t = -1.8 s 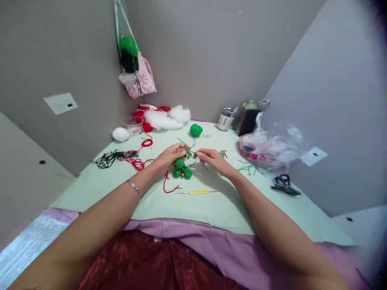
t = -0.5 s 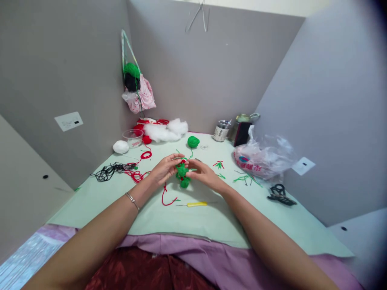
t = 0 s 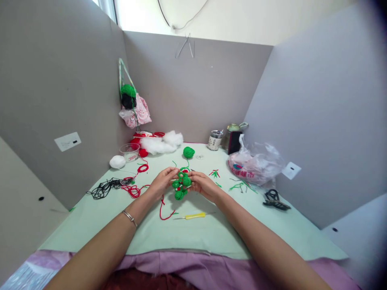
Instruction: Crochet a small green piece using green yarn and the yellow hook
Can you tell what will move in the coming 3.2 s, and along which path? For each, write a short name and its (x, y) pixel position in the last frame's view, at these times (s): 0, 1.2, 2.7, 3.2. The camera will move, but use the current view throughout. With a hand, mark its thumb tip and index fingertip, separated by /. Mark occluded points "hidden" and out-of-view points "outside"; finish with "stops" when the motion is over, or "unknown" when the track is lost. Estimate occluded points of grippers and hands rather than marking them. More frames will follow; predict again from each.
left hand: (179, 169)/(181, 167) (182, 170)/(177, 171) (167, 158)/(168, 161) (183, 169)/(182, 170)
right hand: (186, 178)/(185, 178) (184, 174)/(182, 171) (182, 178)/(181, 182) (183, 177)/(182, 174)

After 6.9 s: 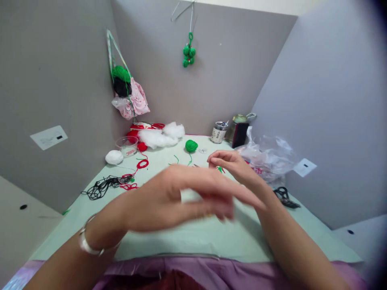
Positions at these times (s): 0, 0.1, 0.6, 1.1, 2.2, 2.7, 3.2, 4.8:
loose red yarn: (129, 183) (129, 183) (129, 183) (129, 183) (129, 183) (129, 183) (129, 183) (145, 178)
left hand: (210, 227)/(218, 220) (203, 172)/(209, 171) (184, 178)/(185, 179) (187, 179)/(186, 183) (176, 185)/(179, 185) unknown
right hand: (210, 160)/(208, 165) (207, 159)/(206, 165) (197, 185)/(198, 181) (190, 178)/(189, 181) (141, 103)/(140, 103) (145, 109)/(144, 110) (135, 182)/(134, 182) (207, 160)/(205, 157)

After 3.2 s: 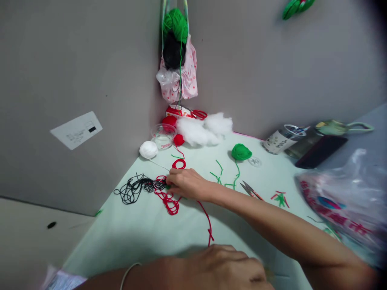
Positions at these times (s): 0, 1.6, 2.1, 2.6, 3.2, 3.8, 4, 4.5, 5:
loose red yarn: (169, 200) (192, 207) (190, 210) (183, 197) (187, 208) (186, 206) (188, 210) (188, 209) (198, 231)
green yarn scraps: (218, 174) (218, 174) (227, 189) (268, 210) (350, 253) hidden hidden hidden hidden
left hand: outside (227, 276)/(230, 255) (216, 198)/(212, 193) (183, 196)/(182, 182) (200, 199)/(198, 187) (229, 270)/(235, 279) (245, 250)/(245, 256) (223, 239)/(216, 239) (239, 226)/(230, 223)
right hand: (169, 192)/(168, 191) (302, 211)/(290, 197) (226, 183)/(226, 174) (233, 219)/(226, 220) (333, 228)/(319, 223) (257, 274)/(253, 263) (266, 277)/(261, 282) (244, 229)/(237, 217) (249, 222)/(239, 204)

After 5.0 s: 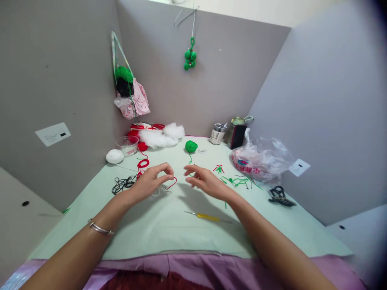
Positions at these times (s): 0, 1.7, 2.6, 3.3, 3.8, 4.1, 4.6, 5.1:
yellow crochet hook: (208, 217) (208, 217) (208, 217) (208, 217) (208, 217) (204, 216) (219, 167) (221, 167)
orange thread snips: hidden (183, 184) (231, 169) (238, 175) (242, 177) (245, 178) stops
right hand: (188, 179)/(183, 171) (187, 185)/(189, 187) (223, 172)/(224, 167) (227, 168)/(228, 162) (209, 174)/(209, 170) (205, 221)/(205, 215) (208, 171)/(206, 171) (206, 169)/(208, 173)

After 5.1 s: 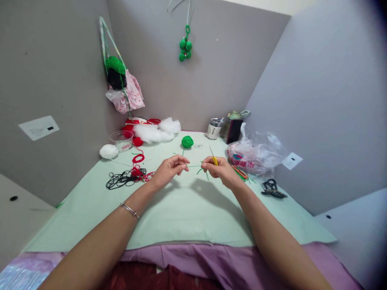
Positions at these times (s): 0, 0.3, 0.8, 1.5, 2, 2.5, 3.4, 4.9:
yellow crochet hook: (215, 161) (238, 159) (205, 170) (194, 161) (187, 156) (199, 148) (186, 156) (185, 155)
green yarn ball: (187, 142) (187, 142) (187, 142) (187, 146) (175, 160) (176, 154) (180, 163) (176, 161)
left hand: (189, 165)/(188, 163) (183, 161)/(182, 160) (197, 179)/(196, 179) (191, 172)/(191, 173) (177, 158)/(176, 157) unknown
right hand: (200, 162)/(203, 167) (225, 160)/(231, 165) (200, 174)/(198, 173) (187, 144)/(190, 141) (180, 161)/(175, 154) (186, 149)/(187, 146) (180, 167)/(177, 156) (181, 165)/(175, 152)

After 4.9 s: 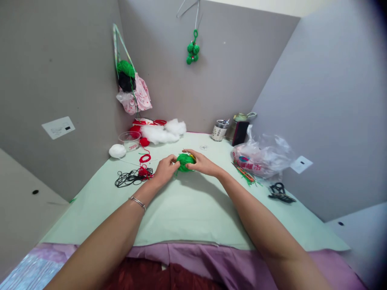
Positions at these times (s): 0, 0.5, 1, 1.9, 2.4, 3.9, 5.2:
yellow crochet hook: (191, 156) hidden hidden (208, 164) (210, 163) (204, 169) (206, 166)
green yarn ball: (184, 162) (191, 162) (192, 135) stops
right hand: (187, 166)/(181, 153) (187, 158)/(185, 157) (203, 141)/(202, 142) (198, 166)/(198, 171) (198, 163)/(200, 167) (192, 172)/(195, 173) (193, 165)/(195, 167)

